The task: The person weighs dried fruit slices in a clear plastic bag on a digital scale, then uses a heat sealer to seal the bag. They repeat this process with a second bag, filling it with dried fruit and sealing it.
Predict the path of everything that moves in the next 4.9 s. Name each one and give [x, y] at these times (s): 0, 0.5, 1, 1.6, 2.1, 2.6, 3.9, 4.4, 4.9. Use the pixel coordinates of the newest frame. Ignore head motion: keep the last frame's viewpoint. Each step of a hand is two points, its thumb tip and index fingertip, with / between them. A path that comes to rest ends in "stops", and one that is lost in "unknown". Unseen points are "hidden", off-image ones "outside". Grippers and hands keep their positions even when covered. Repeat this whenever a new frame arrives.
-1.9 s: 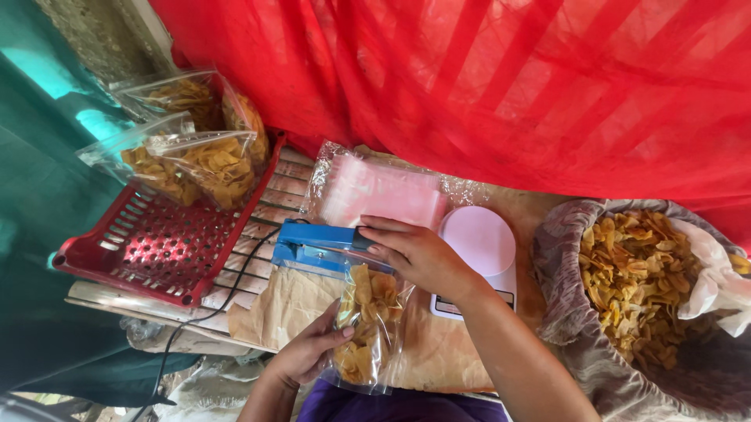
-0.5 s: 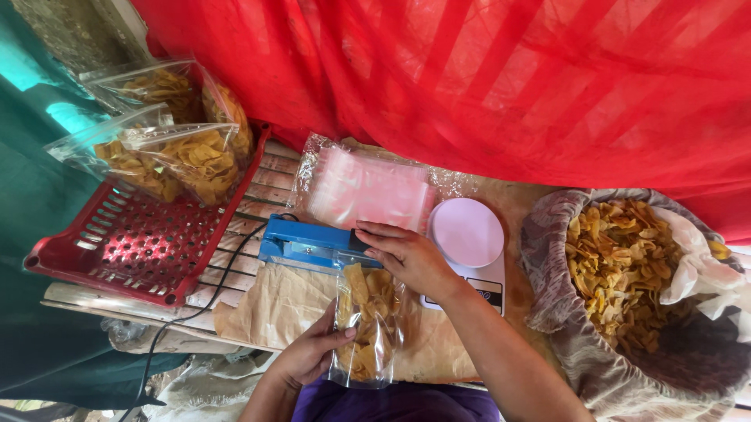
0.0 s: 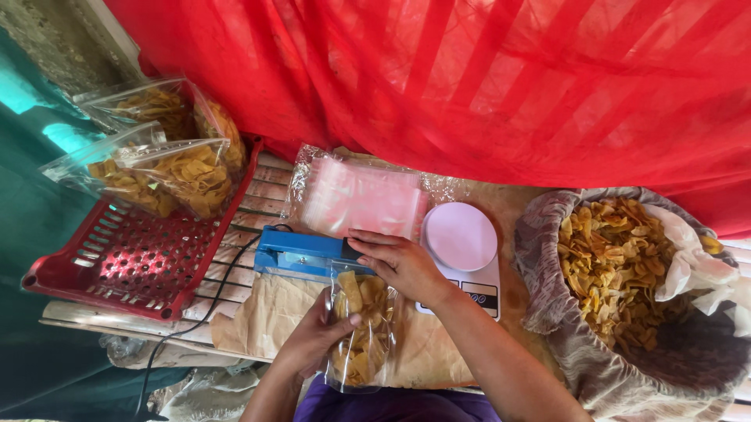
clear bag filled with dried fruit slices: [361, 326] [364, 324] [368, 335] [376, 351] [134, 203] [153, 199] stops
clear plastic zip bag: hidden hidden hidden hidden hidden hidden [393, 193] [400, 201] [437, 203]
left hand: [358, 317]/[345, 284] [364, 318]/[359, 292] [372, 337]/[370, 302] [373, 382]/[376, 325] [146, 229]/[116, 197] [170, 233]/[116, 204] [422, 226]/[408, 198] [409, 208]/[406, 206] [457, 221]/[460, 220]
right hand: [360, 263]/[349, 240] [361, 262]/[350, 239] [355, 256]/[342, 235] [392, 313]/[390, 304] [471, 277]/[461, 260] [495, 247]/[487, 239] [426, 184]/[429, 180] [432, 193]/[432, 185] [468, 223]/[468, 203]

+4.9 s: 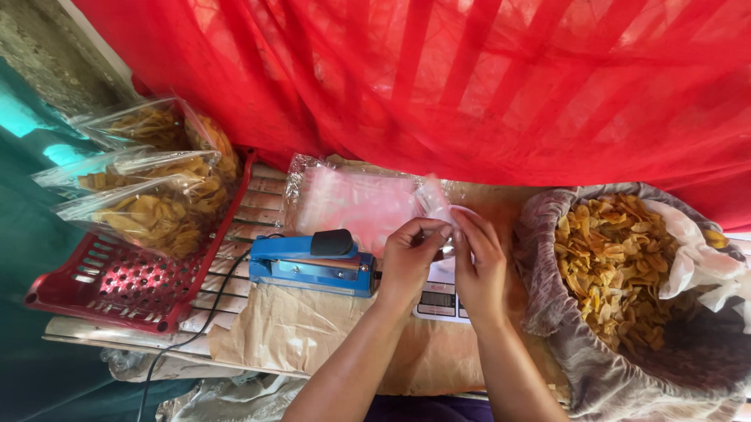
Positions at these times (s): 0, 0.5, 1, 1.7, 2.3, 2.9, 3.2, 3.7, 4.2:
clear plastic zip bag: [422, 211] [408, 226] [411, 230] [410, 232] [418, 232] [447, 214] [453, 212] [487, 220] [453, 225]
left hand: [444, 229]/[448, 227] [477, 245]/[470, 252] [477, 243]/[473, 242] [466, 237]/[463, 242] [470, 228]/[466, 235] [476, 225]/[466, 234] [496, 242]/[491, 235] [438, 229]/[442, 230] [464, 256]/[464, 241]
right hand: [454, 230]/[452, 210] [467, 268]/[463, 242] [481, 247]/[479, 228] [471, 246]/[468, 240] [474, 222]/[475, 217] [492, 235]/[489, 213] [499, 243]/[502, 217] [545, 236]/[561, 213] [460, 245]/[470, 231]

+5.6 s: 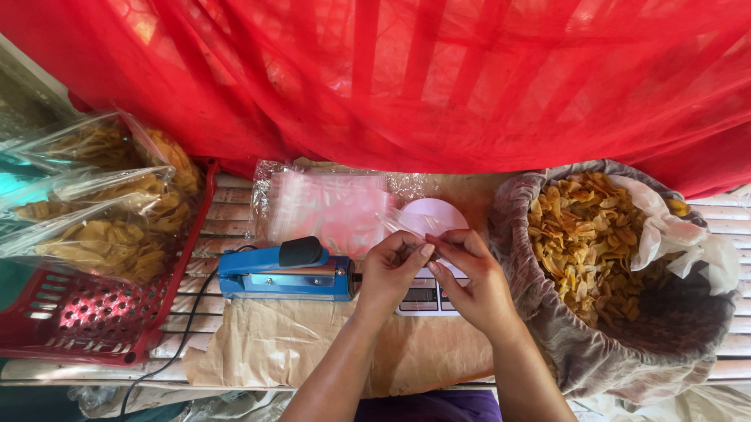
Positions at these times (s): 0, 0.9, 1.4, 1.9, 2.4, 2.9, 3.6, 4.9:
clear plastic zip bag: [413, 229] [415, 234] [414, 236] [415, 237] [413, 239] [410, 241] [433, 227] [447, 224]
left hand: [427, 247]/[428, 246] [436, 257]/[433, 261] [435, 261]/[430, 262] [437, 264]/[432, 263] [434, 263]/[437, 259] [431, 266]/[431, 268] [431, 256]/[436, 246] [385, 218]/[385, 224]
right hand: [431, 266]/[431, 242] [448, 260]/[436, 250] [446, 264]/[434, 253] [446, 264]/[434, 255] [448, 266]/[436, 260] [444, 266]/[436, 267] [447, 256]/[448, 242] [503, 235]/[505, 227]

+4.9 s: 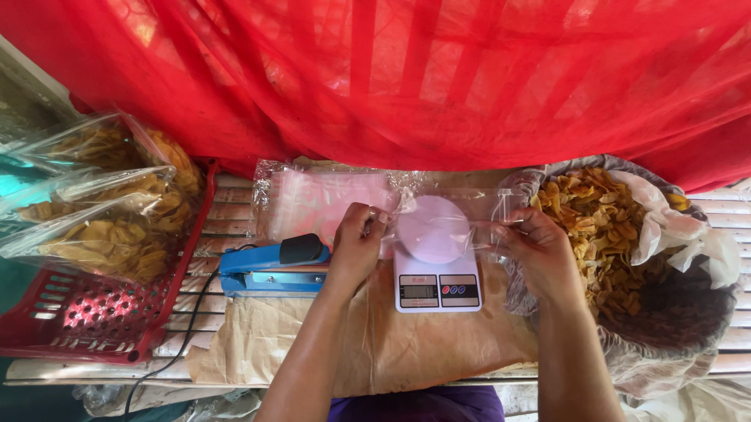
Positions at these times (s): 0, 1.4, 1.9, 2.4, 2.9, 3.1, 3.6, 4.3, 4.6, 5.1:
clear plastic zip bag: [446, 220] [431, 219] [437, 225] [438, 225] [460, 241] [460, 230] [452, 220] [452, 236] [460, 236] [453, 222]
dried fruit slice: hidden hidden hidden [579, 253] [520, 233] hidden hidden hidden hidden hidden
dried fruit slice: hidden hidden hidden hidden hidden hidden hidden [582, 237] [525, 222] hidden
left hand: [384, 215]/[384, 221] [475, 262]/[493, 192] [473, 260]/[475, 181] [467, 265]/[461, 188] [503, 279]/[501, 201] [497, 267]/[489, 185] [488, 250]/[474, 172] [492, 269]/[491, 194] [503, 270]/[505, 195] [491, 255]/[474, 175]
right hand: [502, 230]/[504, 222] [513, 225]/[494, 215] [590, 231]/[586, 216] [576, 258]/[588, 245] [530, 239]/[527, 214] [570, 219]/[569, 200] [575, 248]/[583, 241] [580, 239]/[588, 232] [530, 231]/[534, 212] [559, 275]/[563, 263]

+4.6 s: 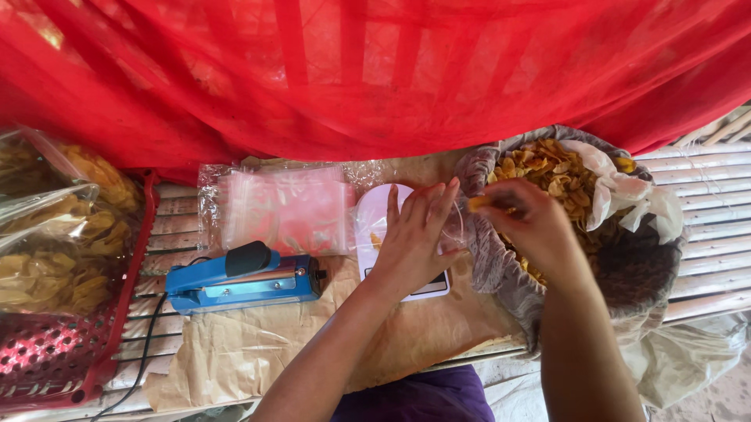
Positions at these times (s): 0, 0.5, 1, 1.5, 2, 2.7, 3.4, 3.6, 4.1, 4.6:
clear plastic zip bag: [413, 225] [404, 212] [406, 223] [416, 221] [402, 201] [399, 202] [400, 200] [401, 202] [406, 203] [409, 206]
handful of dried fruit slices: hidden hidden hidden hidden hidden [548, 247] [550, 227] [557, 202] [541, 183] hidden
left hand: [461, 254]/[452, 179] [447, 240]/[417, 161] [450, 251]/[432, 175] [463, 251]/[443, 173] [443, 231]/[405, 157] [440, 231]/[401, 159] [437, 230]/[403, 157] [437, 231]/[404, 159] [444, 231]/[414, 160] [446, 236]/[423, 166]
right hand: [483, 211]/[486, 192] [519, 250]/[522, 238] [530, 236]/[532, 229] [506, 213]/[500, 200] [539, 269]/[562, 250] [526, 266]/[564, 231] [542, 226]/[556, 203] [551, 194]/[564, 174] [569, 179]/[565, 159] [559, 232]/[559, 221]

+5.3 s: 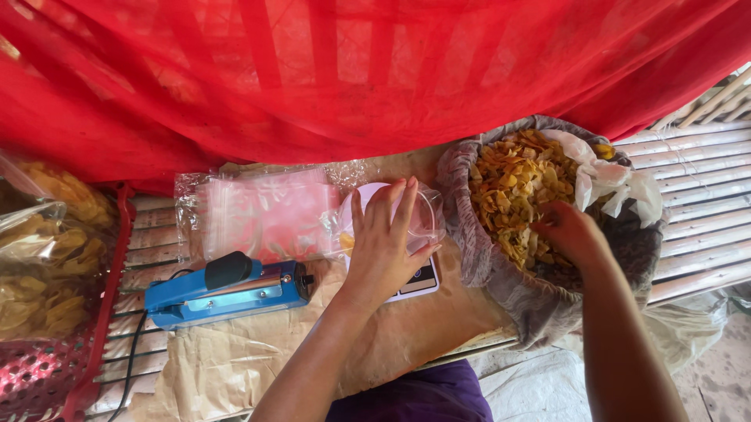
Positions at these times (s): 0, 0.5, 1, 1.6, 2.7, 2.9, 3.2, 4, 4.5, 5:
clear plastic zip bag: [392, 223] [395, 224] [408, 220] [402, 215] [422, 224] [403, 215] [396, 205] [392, 205] [405, 217] [413, 218]
dried fruit slice: [536, 224] [533, 200] hidden hidden hidden hidden hidden hidden hidden hidden
dried fruit slice: hidden hidden hidden [552, 211] [452, 220] hidden hidden hidden hidden hidden
dried fruit slice: hidden hidden hidden hidden hidden hidden hidden [543, 184] [538, 180] [499, 182]
left hand: [434, 246]/[411, 179] [439, 250]/[420, 181] [451, 247]/[425, 170] [445, 241]/[415, 169] [467, 255]/[446, 180] [447, 240]/[408, 168] [443, 231]/[390, 161] [437, 226]/[385, 161] [456, 241]/[429, 173] [462, 242]/[442, 173]
right hand: [536, 228]/[546, 215] [545, 208]/[545, 194] [524, 179]/[519, 164] [550, 216]/[557, 205] [488, 193]/[481, 181] [535, 178]/[532, 167] [533, 224]/[529, 208] [548, 188]/[544, 173] [547, 183]/[542, 172] [519, 181]/[516, 169]

